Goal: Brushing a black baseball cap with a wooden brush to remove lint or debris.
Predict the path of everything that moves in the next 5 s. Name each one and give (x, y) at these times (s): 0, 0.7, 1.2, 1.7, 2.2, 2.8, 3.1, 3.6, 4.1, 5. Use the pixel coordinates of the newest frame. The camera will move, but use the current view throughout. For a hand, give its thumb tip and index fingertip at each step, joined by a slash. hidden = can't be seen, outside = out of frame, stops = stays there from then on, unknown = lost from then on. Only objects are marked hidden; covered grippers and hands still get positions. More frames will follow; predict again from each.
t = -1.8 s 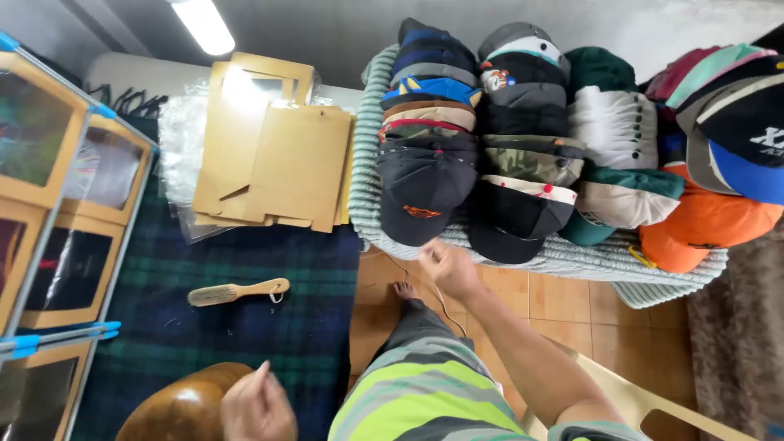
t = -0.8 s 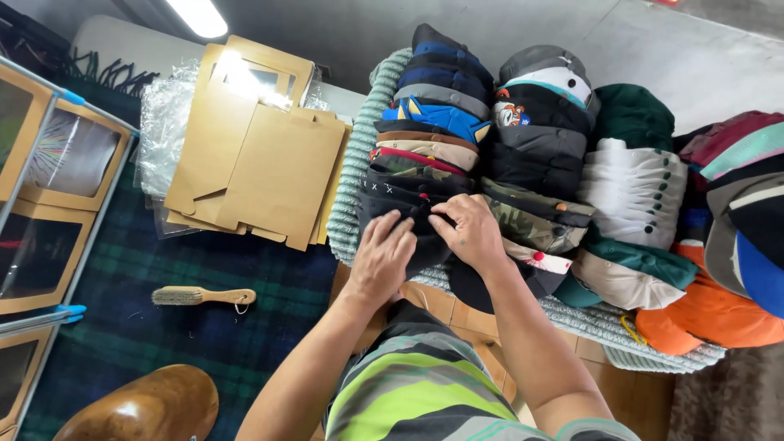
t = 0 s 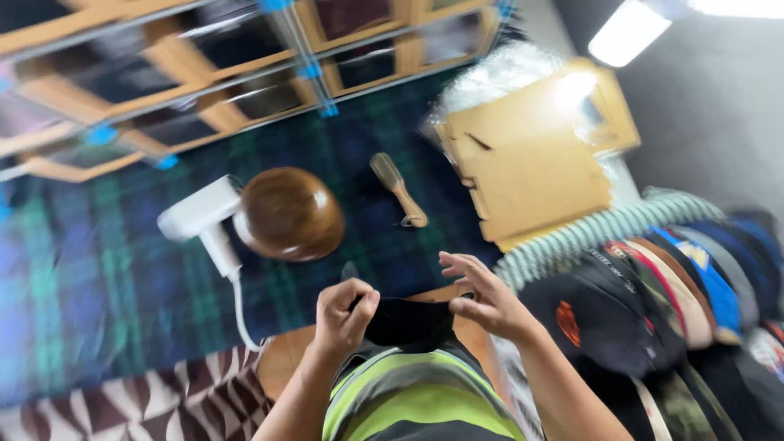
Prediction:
black baseball cap with orange logo: (398, 321) (297, 320) (308, 335) (321, 336) (311, 314) (297, 258) (296, 262) (310, 253) (304, 258) (289, 256)
round wooden hat form: (290, 214) (281, 215) (285, 242) (219, 257) (219, 257) hidden hidden hidden hidden hidden
left hand: (375, 291)/(374, 307) (300, 264)/(247, 224) (306, 293)/(251, 256) (279, 329)/(263, 364) (270, 329)/(248, 307) (234, 235)/(213, 216) (250, 233)/(249, 217) (293, 300)/(283, 293) (264, 299)/(239, 293) (221, 261)/(225, 240)
right hand: (447, 308)/(442, 257) (284, 198)/(316, 166) (297, 225)/(321, 194) (337, 328)/(344, 325) (321, 283)/(316, 276) (272, 194)/(270, 186) (281, 204)/(270, 194) (361, 245)/(351, 228) (343, 231)/(338, 204) (301, 191)/(289, 187)

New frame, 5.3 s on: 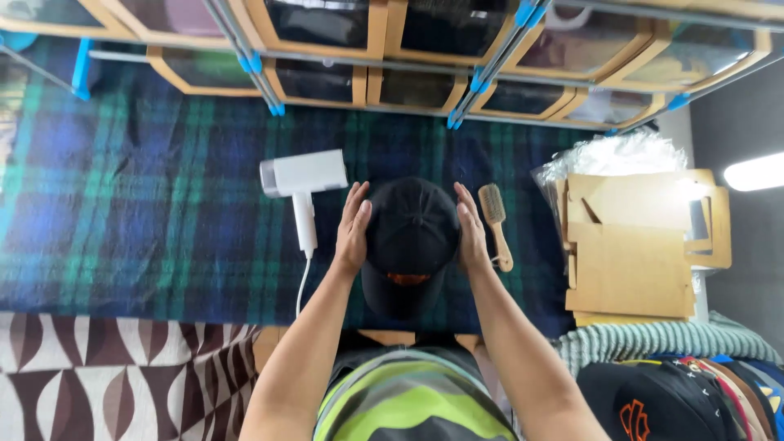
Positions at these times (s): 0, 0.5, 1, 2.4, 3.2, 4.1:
wooden brush: (496, 224) (496, 214) (495, 214) (479, 252) (472, 255) (419, 223)
left hand: (367, 203)/(367, 183) (343, 218)/(346, 206) (370, 277)/(361, 268) (367, 276)/(361, 273) (366, 277)/(362, 275) (421, 261)/(402, 225)
right hand: (460, 203)/(455, 186) (501, 223)/(517, 215) (492, 232)/(501, 231) (481, 285)/(486, 258) (479, 284)/(479, 266) (419, 275)/(428, 248)

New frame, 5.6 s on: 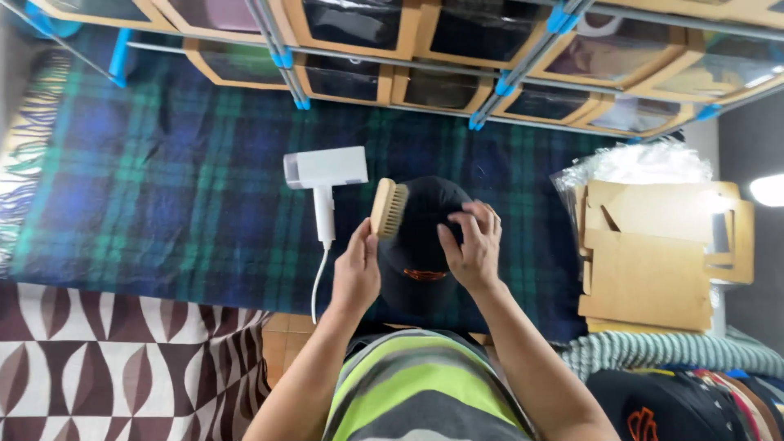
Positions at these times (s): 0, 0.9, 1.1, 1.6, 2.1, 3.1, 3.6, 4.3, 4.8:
wooden brush: (385, 220) (398, 234) (361, 234) (376, 238) (372, 194) (431, 222) (478, 171) (497, 239) (491, 214)
left hand: (371, 236)/(368, 219) (392, 257)/(383, 231) (359, 254)/(348, 236) (368, 258)/(362, 237) (365, 204)/(358, 193) (394, 264)/(377, 248) (397, 273)/(385, 260) (387, 267)/(381, 257) (387, 268)/(384, 263)
right hand: (440, 226)/(451, 219) (445, 222)/(455, 197) (449, 224)/(458, 199) (445, 225)/(456, 201) (453, 225)/(470, 205) (456, 260)/(452, 235) (499, 183)/(494, 176) (505, 265)/(503, 245) (501, 241)/(505, 223)

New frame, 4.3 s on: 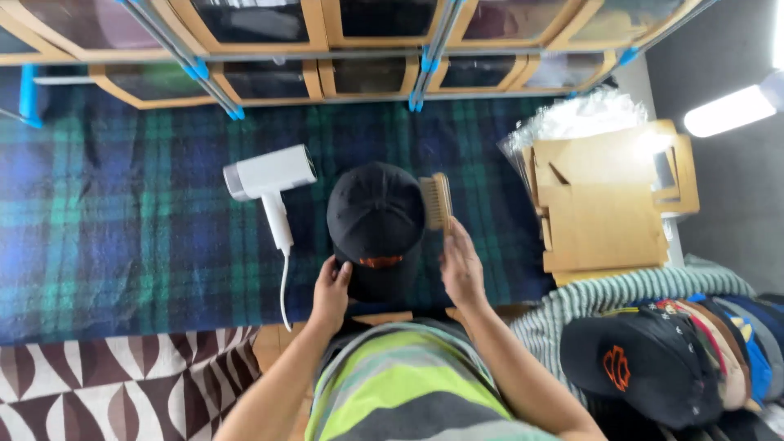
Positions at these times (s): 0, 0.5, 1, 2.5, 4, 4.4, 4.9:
wooden brush: (440, 212) (430, 189) (394, 253) (445, 266) (424, 238) (405, 218) (437, 226)
left hand: (346, 263)/(340, 254) (347, 263)/(344, 259) (347, 264)/(349, 261) (345, 273)/(350, 279) stops
right hand: (452, 236)/(448, 217) (444, 214)/(445, 195) (408, 281)/(410, 257) (460, 279)/(464, 267) (439, 260)/(430, 261) (420, 240)/(421, 230) (445, 240)/(438, 240)

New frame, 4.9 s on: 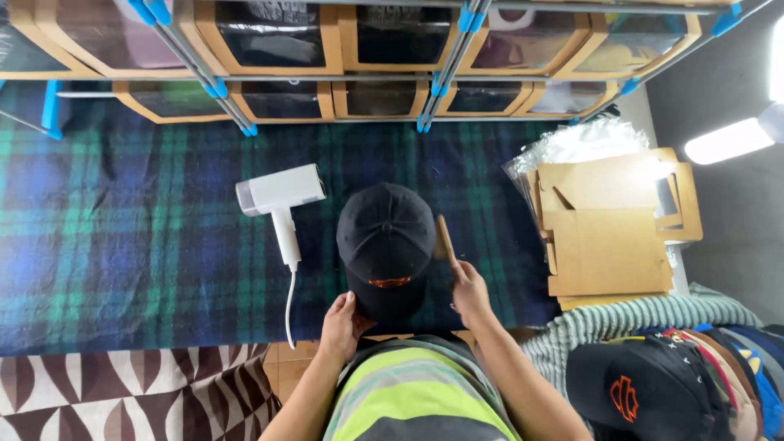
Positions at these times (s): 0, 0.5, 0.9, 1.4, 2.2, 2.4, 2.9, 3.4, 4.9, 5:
wooden brush: (447, 247) (383, 231) (352, 174) (408, 213) (387, 182) (323, 220) (327, 250) (327, 252) (325, 279) (321, 279)
left hand: (351, 294)/(359, 297) (388, 255)/(366, 217) (347, 193)/(338, 161) (395, 227)/(401, 202) (374, 197)/(372, 170) (311, 239)/(308, 212) (325, 269)/(311, 245) (331, 279)/(311, 252) (321, 297)/(314, 274) (323, 295)/(313, 284)
right hand: (455, 262)/(448, 262) (401, 281)/(402, 258) (410, 270)/(405, 262) (381, 266)/(378, 259) (406, 239)/(399, 231) (413, 212)/(415, 196) (404, 202)/(405, 183) (414, 203)/(417, 189) (410, 226)/(417, 209) (386, 266)/(394, 280)

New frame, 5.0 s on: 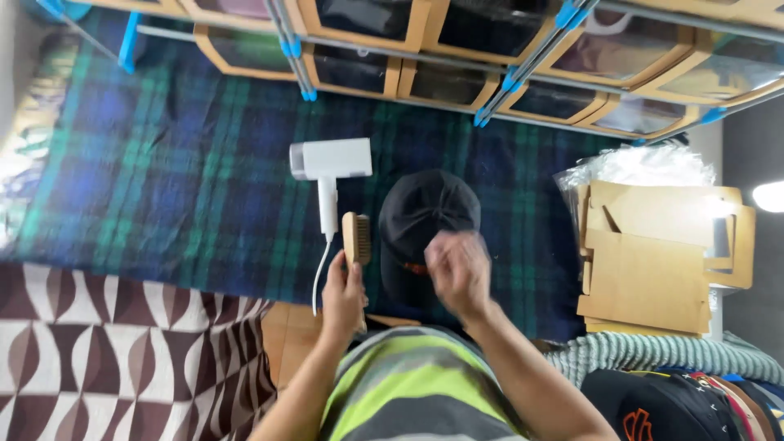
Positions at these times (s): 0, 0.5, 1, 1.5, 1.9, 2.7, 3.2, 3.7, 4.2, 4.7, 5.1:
black baseball cap with orange logo: (424, 233) (428, 231) (427, 230) (427, 230) (426, 230) (425, 231) (423, 233) (426, 233) (427, 231) (433, 200) (442, 139)
wooden brush: (355, 250) (421, 233) (396, 285) (460, 291) (478, 284) (499, 224) (491, 187) (520, 239) (515, 244) (515, 244) hidden
left hand: (355, 266)/(346, 253) (362, 262)/(381, 259) (352, 261)/(380, 267) (385, 269)/(387, 268) (385, 269)/(387, 266) (382, 269)/(385, 267) (383, 268)/(386, 265) (385, 268)/(388, 267) (371, 233)/(364, 224) (389, 167)/(391, 157) (404, 107)/(402, 109)
right hand: (430, 249)/(435, 264) (430, 266)/(433, 245) (415, 299)/(417, 291) (480, 299)/(486, 295) (497, 294)/(503, 290) (510, 239)/(493, 250) (507, 208)/(503, 222) (517, 263)/(518, 255) (486, 226)/(491, 213) (489, 175)/(472, 172) (494, 106)/(474, 120)

